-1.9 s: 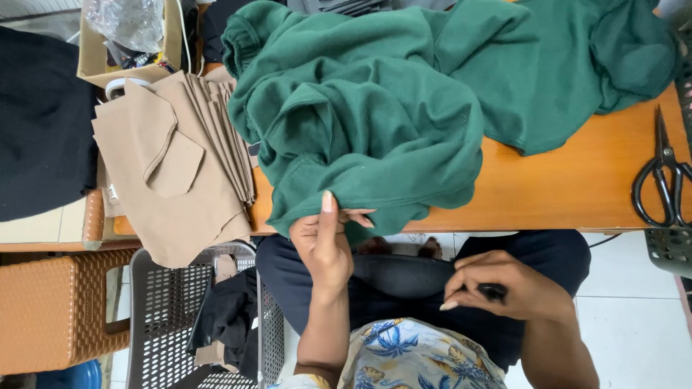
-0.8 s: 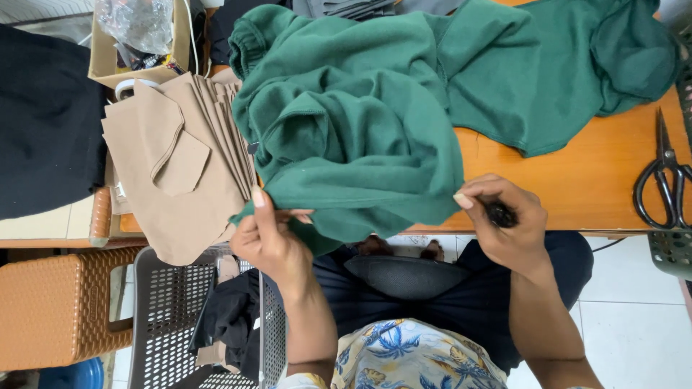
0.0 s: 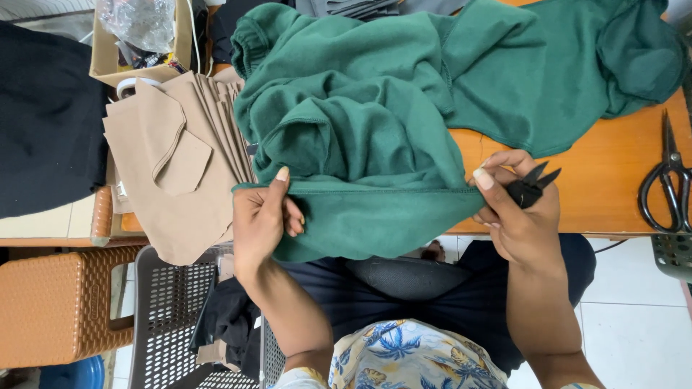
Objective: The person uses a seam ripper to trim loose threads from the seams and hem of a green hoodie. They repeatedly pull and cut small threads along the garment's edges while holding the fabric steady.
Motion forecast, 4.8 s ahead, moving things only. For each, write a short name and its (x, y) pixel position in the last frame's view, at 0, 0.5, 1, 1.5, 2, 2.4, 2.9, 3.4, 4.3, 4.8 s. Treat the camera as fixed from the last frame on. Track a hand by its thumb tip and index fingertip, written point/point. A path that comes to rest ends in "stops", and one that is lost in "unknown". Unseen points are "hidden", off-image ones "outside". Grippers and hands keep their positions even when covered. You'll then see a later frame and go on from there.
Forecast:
small black thread snips: (528, 189) (522, 178) (529, 171) (530, 172) (528, 185) (517, 207) (498, 233) (532, 230) (501, 238) (494, 247)
left hand: (284, 171)/(300, 215) (280, 163)/(302, 200) (358, 194)/(341, 184) (380, 215)/(377, 221) (433, 256)/(428, 240) (429, 204)/(437, 192) (424, 209)/(432, 211) (407, 209)/(404, 204) (382, 228)/(389, 235) (431, 258)/(428, 245)
right hand: (484, 177)/(486, 167) (478, 171)/(483, 156) (486, 159)/(493, 148) (488, 160)/(494, 149) (487, 165)/(492, 155) (474, 195)/(478, 177) (447, 207)/(447, 206) (473, 216)/(482, 212) (472, 199)/(461, 209) (474, 204)/(460, 216)

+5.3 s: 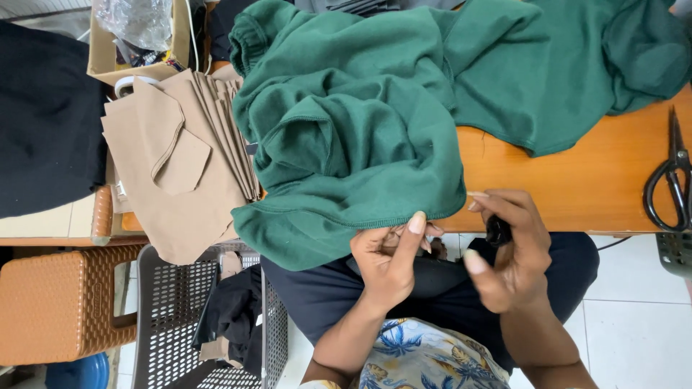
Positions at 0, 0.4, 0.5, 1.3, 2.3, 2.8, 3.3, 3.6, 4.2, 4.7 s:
small black thread snips: (493, 237) (484, 235) (481, 235) (480, 234) (482, 236) (507, 239) (498, 238) (526, 238) (485, 194) (496, 178)
left hand: (424, 220)/(430, 223) (428, 221)/(434, 218) (427, 222)/(433, 219) (426, 222)/(432, 216) (432, 227)/(435, 222) (428, 225)/(434, 220) (428, 224)/(433, 219) (421, 221)/(426, 216) (396, 223)/(403, 216) (341, 148)/(344, 163)
right hand: (470, 249)/(475, 194) (466, 229)/(474, 198) (464, 226)/(469, 197) (463, 225)/(474, 201) (463, 225)/(475, 203) (460, 227)/(487, 195) (463, 206)/(467, 215) (491, 207)/(490, 222) (443, 182)/(440, 168) (462, 166)/(467, 165)

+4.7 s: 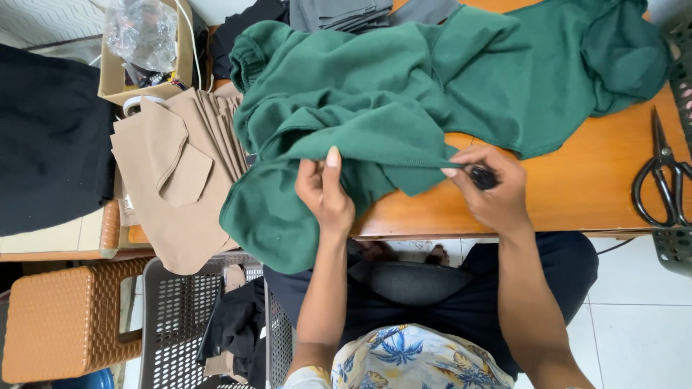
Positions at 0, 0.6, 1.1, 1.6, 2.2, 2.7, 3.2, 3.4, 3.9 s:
small black thread snips: (482, 177) (507, 211) (532, 176) (503, 180) (458, 224) (521, 223) (518, 231) (535, 218) (470, 196)
left hand: (334, 154)/(337, 167) (352, 93)/(359, 106) (412, 227)/(389, 218) (411, 185)/(417, 183) (395, 194)/(405, 196) (387, 189)/(392, 192) (402, 206)/(397, 192) (405, 202)/(396, 199) (386, 186)/(378, 193)
right hand: (449, 166)/(455, 166) (456, 189)/(462, 189) (492, 162)/(494, 163) (461, 166)/(462, 166) (414, 190)/(411, 193) (478, 196)/(481, 202) (468, 217)/(478, 221) (493, 190)/(498, 205) (427, 185)/(429, 182)

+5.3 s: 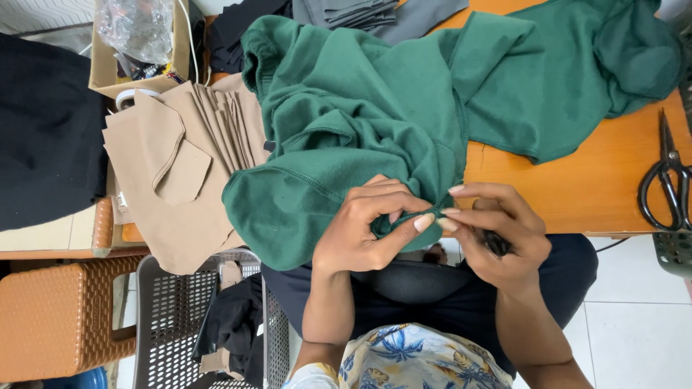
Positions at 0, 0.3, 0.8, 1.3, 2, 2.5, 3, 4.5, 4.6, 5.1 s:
small black thread snips: (495, 242) (504, 235) (464, 238) (460, 225) (462, 223) (463, 222) (464, 224) (487, 238) (483, 237) (486, 282)
left hand: (430, 219)/(440, 215) (430, 218)/(440, 213) (437, 215)/(437, 211) (441, 220)/(446, 211) (443, 216)/(451, 209) (443, 218)/(451, 213) (444, 217)/(454, 210) (432, 215)/(441, 205) (432, 215)/(441, 205) (413, 205)/(427, 190)
right hand: (445, 212)/(451, 213) (460, 199)/(465, 206) (458, 247)/(464, 223) (460, 233)/(466, 213) (471, 220)/(466, 207) (469, 217)/(463, 208) (470, 220)/(463, 210) (444, 226)/(472, 193) (445, 215)/(456, 199) (451, 289)/(451, 291)

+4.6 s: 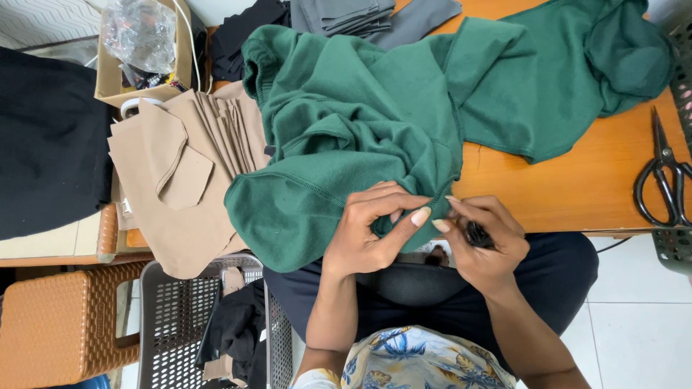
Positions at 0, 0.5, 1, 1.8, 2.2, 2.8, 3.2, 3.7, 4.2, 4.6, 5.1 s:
green hoodie: (407, 119) (409, 117) (410, 117) (407, 117) (406, 116) (408, 118) (416, 120) (416, 129) (416, 132) (422, 143) (420, 142)
small black thread snips: (478, 234) (482, 278) (488, 270) (468, 255) (491, 271) (486, 195) (510, 210) (494, 213) (490, 177) (555, 178) (545, 160)
left hand: (427, 213)/(435, 203) (408, 203)/(421, 189) (410, 203)/(415, 188) (416, 215)/(417, 189) (406, 207)/(405, 183) (400, 211)/(395, 182) (369, 202)/(376, 197) (327, 178)/(325, 182) (286, 162)/(279, 169) (290, 162)/(307, 150) (304, 160)/(280, 109)
right hand: (441, 214)/(450, 198) (447, 285)/(448, 287) (437, 260)/(442, 246) (433, 227)/(433, 229) (446, 262)/(452, 267) (441, 184)/(446, 172) (502, 156)/(489, 163) (464, 175)/(478, 175) (464, 157)/(473, 165) (508, 184)/(522, 193) (502, 162)/(526, 189)

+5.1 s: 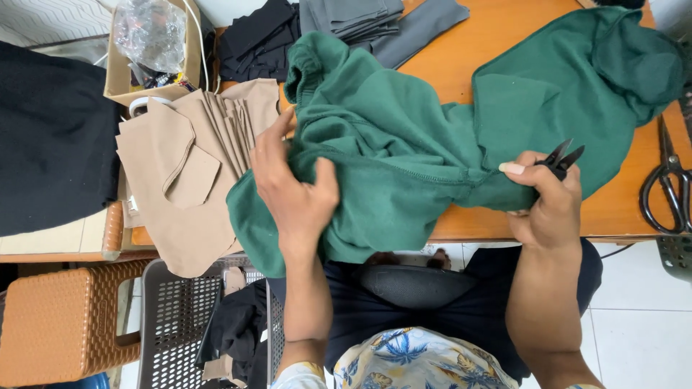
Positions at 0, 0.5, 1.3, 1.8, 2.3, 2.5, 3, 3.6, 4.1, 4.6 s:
green hoodie: (430, 146) (435, 152) (446, 166) (454, 166) (455, 164) (453, 164) (453, 164) (456, 159) stops
small black thread snips: (555, 165) (533, 203) (558, 242) (605, 207) (630, 188) (617, 197) (557, 246) (545, 221) (542, 218) (541, 225)
left hand: (315, 162)/(292, 111) (442, 211)/(444, 206) (396, 231)/(391, 242) (327, 169)/(322, 161) (298, 196)/(294, 185) (290, 198)/(288, 166) (292, 184)/(291, 153) (422, 193)/(420, 174) (410, 179)/(406, 178) (370, 174)/(369, 172)
right hand: (511, 167)/(535, 194) (495, 181)/(507, 189) (536, 215)/(531, 233) (591, 178)/(581, 195) (618, 162)/(606, 175) (597, 165)/(596, 177) (518, 223)/(535, 210) (518, 213)/(525, 198) (519, 208)/(528, 203) (522, 183)/(522, 188)

